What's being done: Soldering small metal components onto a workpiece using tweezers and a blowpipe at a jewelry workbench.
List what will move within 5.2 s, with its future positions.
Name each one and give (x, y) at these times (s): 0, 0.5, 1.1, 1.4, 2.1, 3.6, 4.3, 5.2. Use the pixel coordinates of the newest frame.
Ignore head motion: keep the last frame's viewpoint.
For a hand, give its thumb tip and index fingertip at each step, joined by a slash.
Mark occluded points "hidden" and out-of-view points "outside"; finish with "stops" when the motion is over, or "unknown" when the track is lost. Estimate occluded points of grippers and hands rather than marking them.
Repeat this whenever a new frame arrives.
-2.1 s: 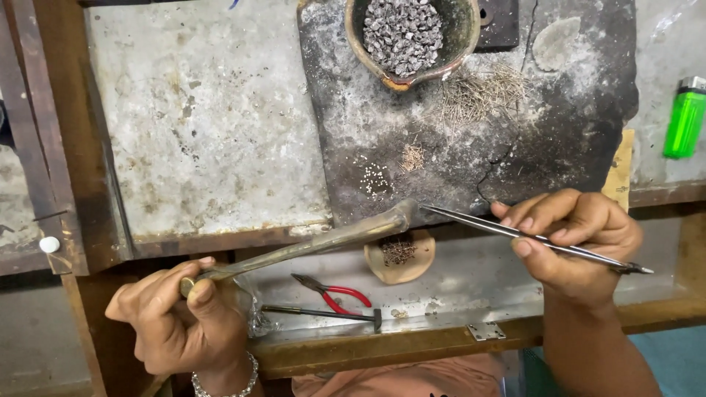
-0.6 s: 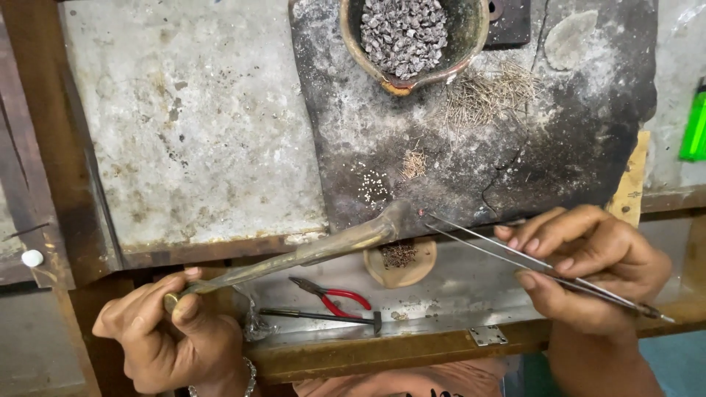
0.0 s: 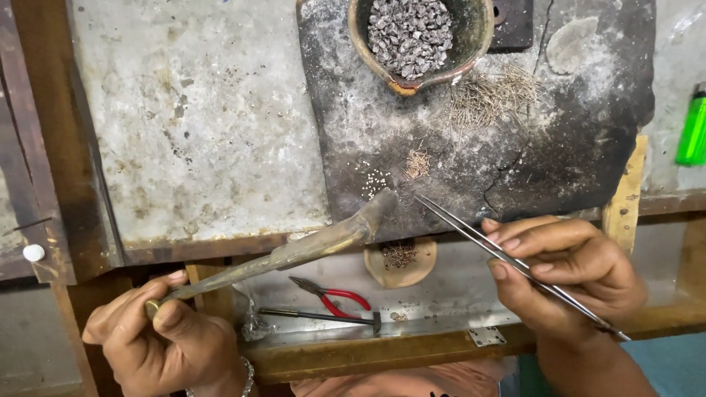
brass blowpipe torch: (281, 257) (279, 255) (282, 252) (281, 253) (283, 250) (282, 250) (284, 249) (304, 251)
long steel tweezers: (522, 267) (509, 268) (568, 246) (563, 237) (556, 249) (542, 246) (541, 294) (545, 281)
left hand: (166, 305)/(160, 288) (165, 304)/(158, 287) (172, 301)/(167, 289) (170, 299)/(166, 288) (173, 297)/(167, 289) (173, 294)/(168, 288) (170, 293)/(166, 286) (187, 289)/(186, 282)
right hand: (498, 272)/(529, 273) (483, 271)/(522, 281) (560, 243)/(586, 245) (554, 227)/(582, 240) (540, 252)/(572, 248) (531, 252)/(558, 244) (511, 304)/(545, 294) (526, 281)/(567, 298)

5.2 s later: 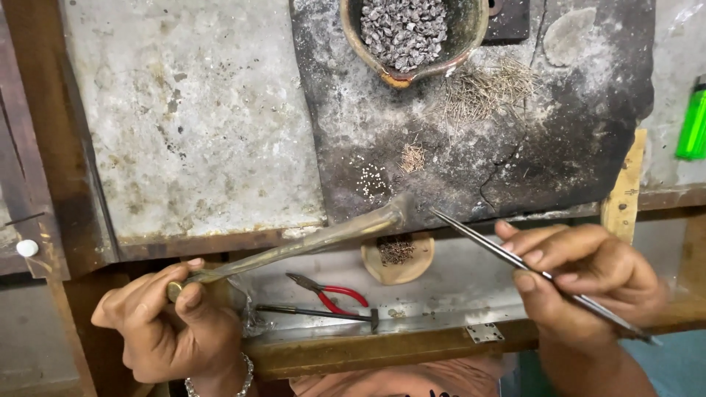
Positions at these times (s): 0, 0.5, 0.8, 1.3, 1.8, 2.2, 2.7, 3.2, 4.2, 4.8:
brass blowpipe torch: (300, 246) (304, 253) (300, 253) (300, 254) (298, 253) (298, 254) (309, 257) stops
long steel tweezers: (543, 276) (532, 253) (526, 255) (520, 253) (513, 254) (522, 255) (535, 257) stops
left hand: (182, 284)/(181, 277) (187, 283)/(184, 276) (188, 285)/(182, 278) (186, 286)/(180, 276) (178, 287)/(176, 280) (181, 285)/(177, 279) (185, 284)/(184, 278) (193, 285)/(188, 275) (194, 282)/(193, 272) (198, 283)/(194, 272)
right hand: (524, 275)/(565, 293) (511, 254)/(550, 271) (504, 260)/(536, 271) (501, 259)/(529, 271) (493, 261)/(527, 270) (506, 260)/(542, 272) (520, 260)/(557, 273) (524, 260)/(560, 272) (519, 262)/(555, 272) (519, 264)/(554, 272)

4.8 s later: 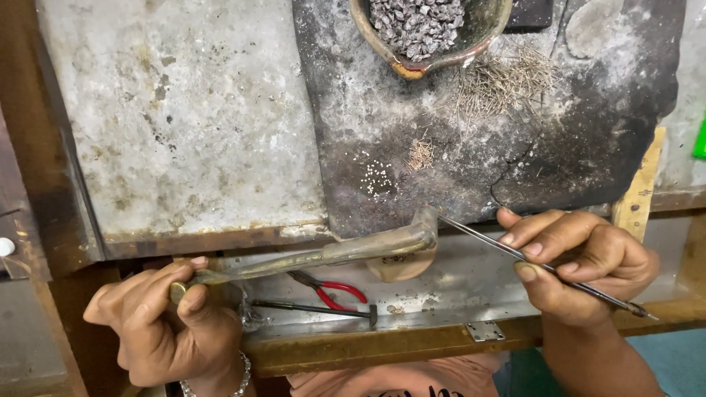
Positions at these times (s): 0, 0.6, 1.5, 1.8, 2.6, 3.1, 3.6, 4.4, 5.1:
brass blowpipe torch: (314, 258) (315, 257) (315, 258) (315, 257) (318, 256) (305, 256) (288, 254) (300, 258) (317, 256)
left hand: (189, 289)/(186, 275) (190, 290)/(184, 273) (191, 291)/(186, 277) (194, 290)/(186, 276) (195, 286)/(187, 275) (181, 285)/(179, 278) (168, 288)/(164, 277) (178, 293)/(171, 279) (196, 282)/(190, 272)

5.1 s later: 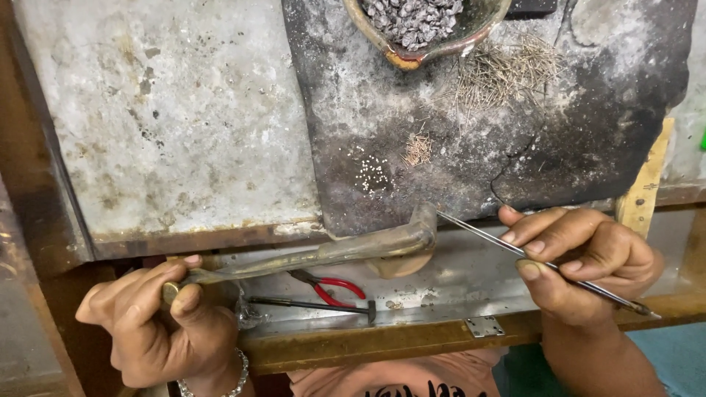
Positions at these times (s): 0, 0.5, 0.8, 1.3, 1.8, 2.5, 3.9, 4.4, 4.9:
brass blowpipe torch: (311, 256) (311, 256) (303, 256) (280, 254) (282, 253) (305, 254) (281, 250) (276, 246) (272, 248)
long steel tweezers: (548, 265) (548, 265) (545, 265) (544, 264) (537, 268) (540, 269) (578, 236) (602, 189) (610, 153)
left hand: (184, 285)/(180, 273) (181, 287)/(178, 275) (174, 290)/(173, 277) (161, 288)/(158, 276) (161, 286)/(156, 277) (179, 284)/(176, 273) (157, 288)/(152, 274) (147, 296)/(144, 283) (137, 301)/(138, 285)
right hand: (531, 267)/(569, 275) (528, 267)/(568, 278) (529, 267)/(569, 276) (527, 267)/(572, 279) (520, 273)/(565, 275) (520, 274)/(562, 275) (562, 236)/(602, 235) (579, 173)/(626, 172) (582, 140)/(636, 139)

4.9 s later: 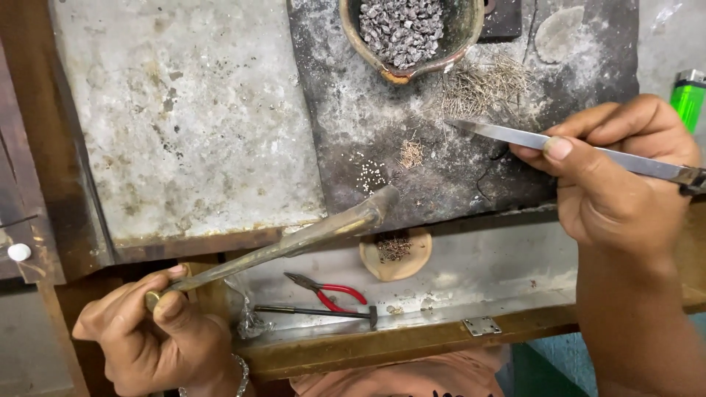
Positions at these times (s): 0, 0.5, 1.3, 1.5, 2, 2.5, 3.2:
brass blowpipe torch: (282, 246) (286, 241) (290, 236) (292, 236) (307, 241) (314, 245) (312, 259)
long steel tweezers: (576, 151) (565, 211) (550, 260) (549, 259) (546, 253) (544, 224) (539, 224)
thin metal wire pin: (447, 121) (443, 172) (439, 179) (437, 175) stops
left hand: (163, 292)/(160, 282) (172, 284)/(167, 278) (179, 277)/(173, 273) (183, 276)/(176, 275) (189, 272)/(188, 270) (199, 276)/(196, 267) (194, 281)/(189, 274)
right hand: (551, 141)/(596, 138) (544, 204)/(594, 205) (517, 249)/(565, 258) (515, 252)/(565, 264) (528, 260)/(582, 259) (526, 226)/(572, 222) (524, 225)/(571, 219)

